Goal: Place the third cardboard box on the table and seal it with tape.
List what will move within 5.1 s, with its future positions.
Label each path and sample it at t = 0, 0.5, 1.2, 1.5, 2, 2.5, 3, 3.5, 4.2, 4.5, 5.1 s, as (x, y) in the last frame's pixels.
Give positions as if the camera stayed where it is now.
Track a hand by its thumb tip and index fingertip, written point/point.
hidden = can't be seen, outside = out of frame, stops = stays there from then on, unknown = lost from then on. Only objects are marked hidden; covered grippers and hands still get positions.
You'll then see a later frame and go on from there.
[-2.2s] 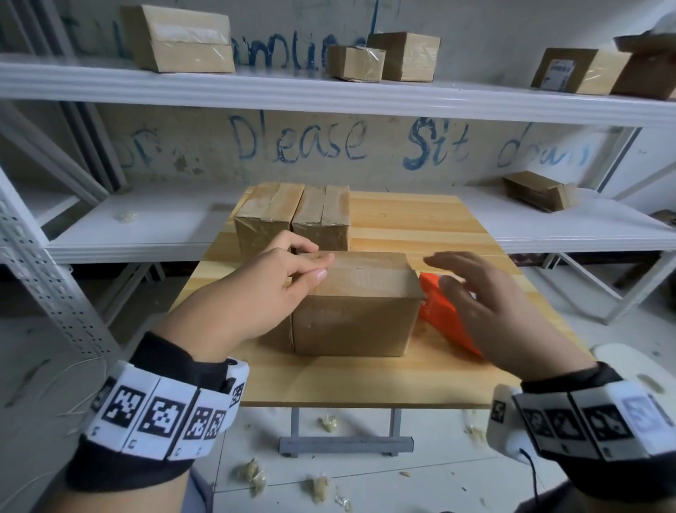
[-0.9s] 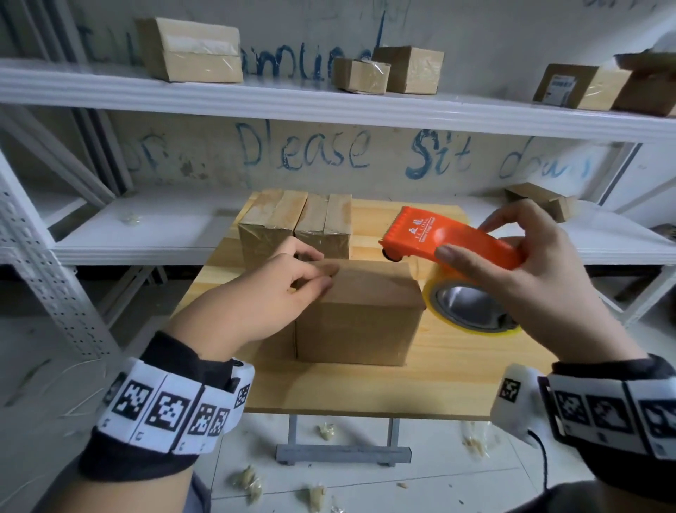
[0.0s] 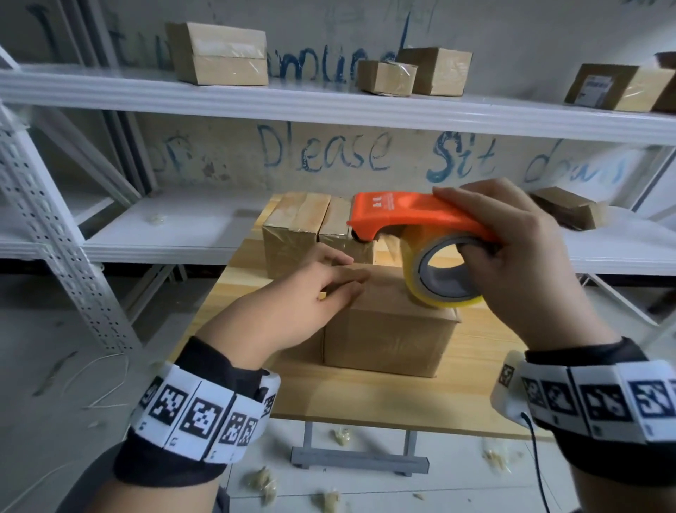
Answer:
orange tape dispenser with tape roll: (431, 241) (419, 250) (421, 251) (419, 250) (416, 253) (417, 252) (416, 253) (422, 252) (466, 263) (457, 264) (481, 271)
left hand: (362, 283)/(376, 274) (337, 251)/(355, 250) (335, 236)/(358, 234) (336, 247)/(345, 246) (332, 246)/(341, 248) (337, 252)/(351, 244) (335, 249)/(315, 233) (316, 249)/(317, 248) (304, 281)/(307, 275) (290, 254)/(297, 250) (260, 260)/(269, 256)
right hand: (470, 245)/(439, 192) (469, 258)/(429, 203) (467, 257)/(431, 202) (466, 259)/(431, 202) (465, 262)/(427, 204) (466, 260)/(427, 204) (466, 262)/(425, 205) (479, 257)/(431, 203) (513, 263)/(469, 213) (504, 261)/(461, 215) (529, 271)/(486, 224)

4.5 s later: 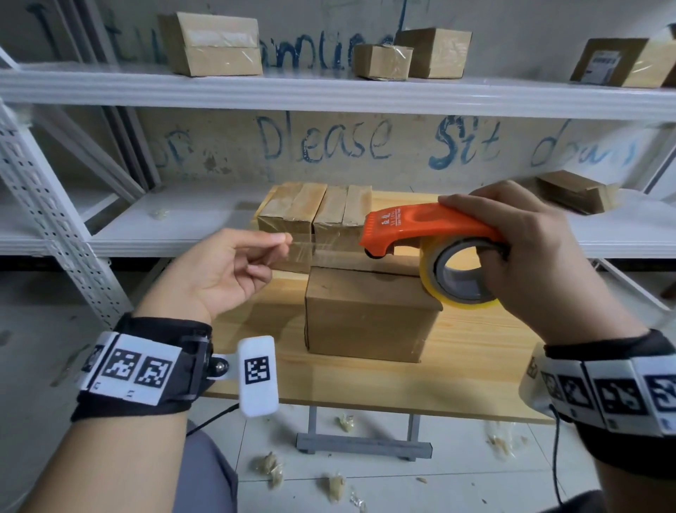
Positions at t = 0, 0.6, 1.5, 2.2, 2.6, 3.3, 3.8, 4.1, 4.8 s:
orange tape dispenser with tape roll: (446, 248) (472, 254) (472, 272) (482, 266) (488, 246) (485, 228) (468, 218) (495, 253) (486, 281)
left hand: (280, 242)/(288, 238) (251, 248)/(260, 244) (282, 304)/(287, 288) (350, 328)/(323, 234) (355, 330)/(331, 244) (347, 266)/(352, 244) (342, 273)/(359, 254) (340, 278)/(361, 253) (340, 279)/(361, 253)
right hand: (496, 244)/(451, 198) (521, 254)/(477, 207) (513, 283)/(470, 231) (523, 270)/(483, 221) (536, 244)/(493, 192) (530, 231)/(492, 176) (511, 226)/(481, 165) (538, 260)/(503, 203) (528, 303)/(500, 253)

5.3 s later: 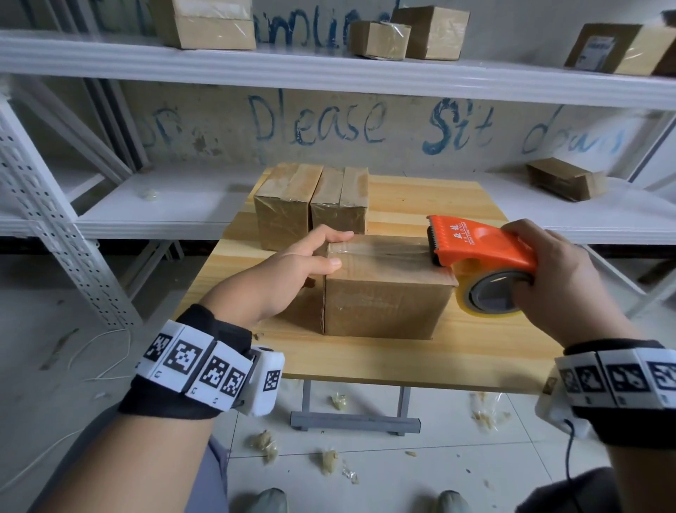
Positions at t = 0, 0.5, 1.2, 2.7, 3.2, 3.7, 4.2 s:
orange tape dispenser with tape roll: (485, 263) (498, 288) (497, 284) (502, 290) (497, 270) (503, 280) (491, 260)
left hand: (339, 259)/(360, 237) (330, 246)/(365, 234) (366, 282)/(376, 239) (364, 282)/(372, 232) (364, 277)/(372, 227) stops
right hand: (527, 284)/(502, 239) (538, 306)/(507, 271) (538, 302)/(502, 266) (532, 279)/(508, 259) (506, 247)/(487, 243) (522, 255)/(491, 258) (497, 246)/(483, 232)

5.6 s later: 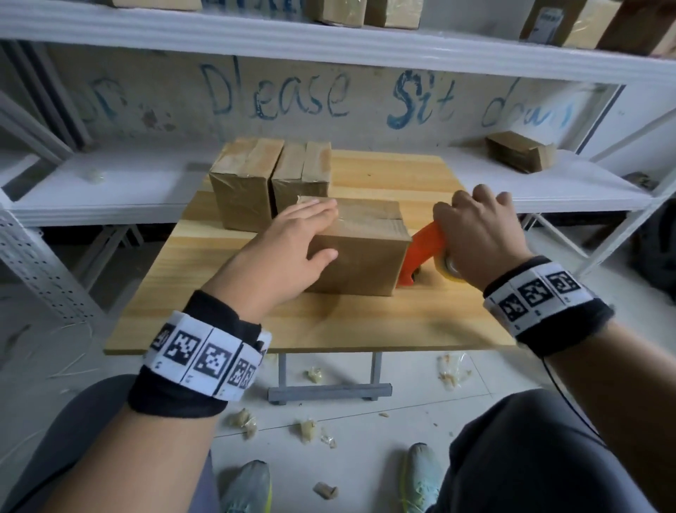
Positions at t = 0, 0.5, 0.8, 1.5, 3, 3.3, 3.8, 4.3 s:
brown cardboard box: (355, 246) (357, 251) (352, 261) (355, 261) (362, 256) (362, 256) (362, 245) (360, 268)
orange tape dispenser with tape roll: (438, 249) (469, 231) (456, 238) (472, 226) (427, 232) (431, 228) (446, 258) (460, 261)
left hand: (333, 246)/(337, 199) (348, 280)/(337, 229) (305, 281)/(343, 229) (316, 283)/(348, 234) (343, 216)/(356, 216) (372, 234)/(349, 205) (348, 262)/(343, 224) (346, 217)/(341, 241)
right hand: (452, 238)/(451, 229) (501, 232)/(491, 210) (488, 247)/(480, 218) (504, 240)/(506, 215) (452, 256)/(439, 201) (461, 250)/(450, 206) (462, 265)/(468, 267) (401, 211)/(407, 219)

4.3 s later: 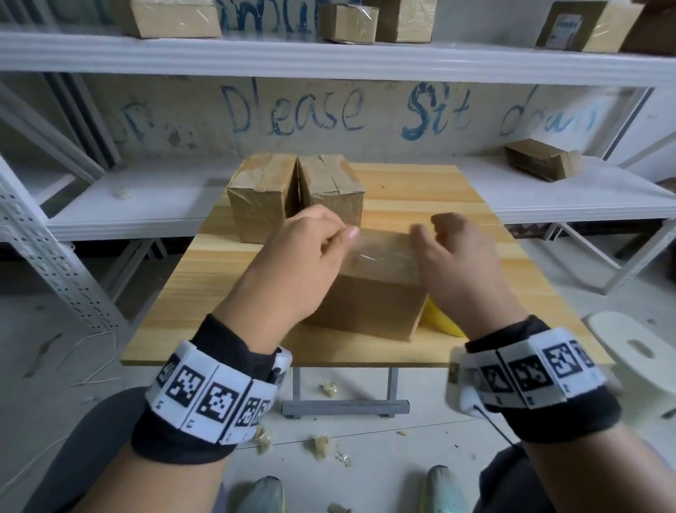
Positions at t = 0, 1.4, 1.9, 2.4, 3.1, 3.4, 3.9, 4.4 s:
brown cardboard box: (370, 281) (352, 277) (356, 276) (349, 278) (349, 274) (347, 274) (347, 272) (341, 270)
orange tape dispenser with tape roll: (444, 315) (444, 315) (444, 315) (444, 315) (444, 315) (444, 315) (446, 286) (459, 281)
left hand: (355, 229)/(350, 253) (315, 227)/(298, 212) (355, 221)/(342, 168) (385, 227)/(347, 187) (300, 183)/(279, 199) (299, 196)/(323, 219) (313, 216)/(285, 230) (361, 238)/(300, 232)
right hand: (412, 223)/(419, 231) (397, 229)/(386, 245) (395, 238)/(390, 185) (353, 245)/(348, 205) (390, 202)/(368, 230) (391, 222)/(363, 249) (423, 253)/(448, 233) (443, 271)/(483, 278)

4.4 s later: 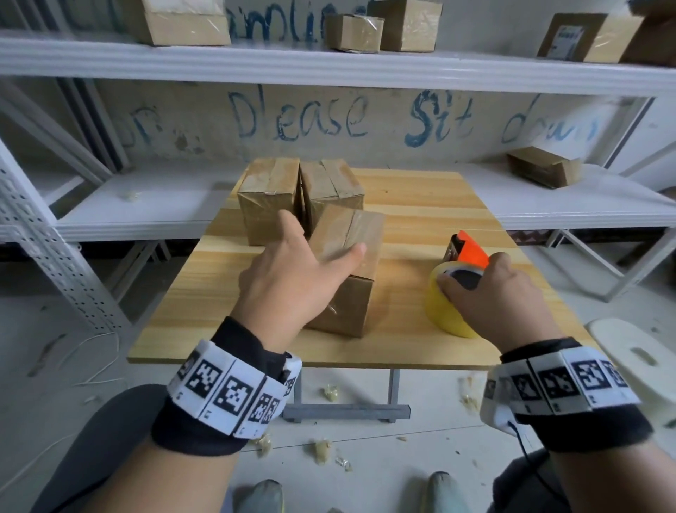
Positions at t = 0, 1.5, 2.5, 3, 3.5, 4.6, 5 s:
orange tape dispenser with tape roll: (461, 283) (372, 209) (383, 212) (390, 226) (448, 241) (451, 256) (452, 249)
left hand: (365, 239)/(305, 234) (355, 243)/(353, 215) (300, 216)/(316, 218) (290, 225)/(302, 229) (289, 230)/(288, 231) (312, 244)/(312, 254) (315, 231)/(311, 243)
right hand: (445, 274)/(484, 281) (417, 216)/(401, 164) (427, 214)/(409, 163) (442, 232)/(419, 177) (488, 242)/(471, 194) (482, 263)/(474, 225) (487, 258)/(471, 216)

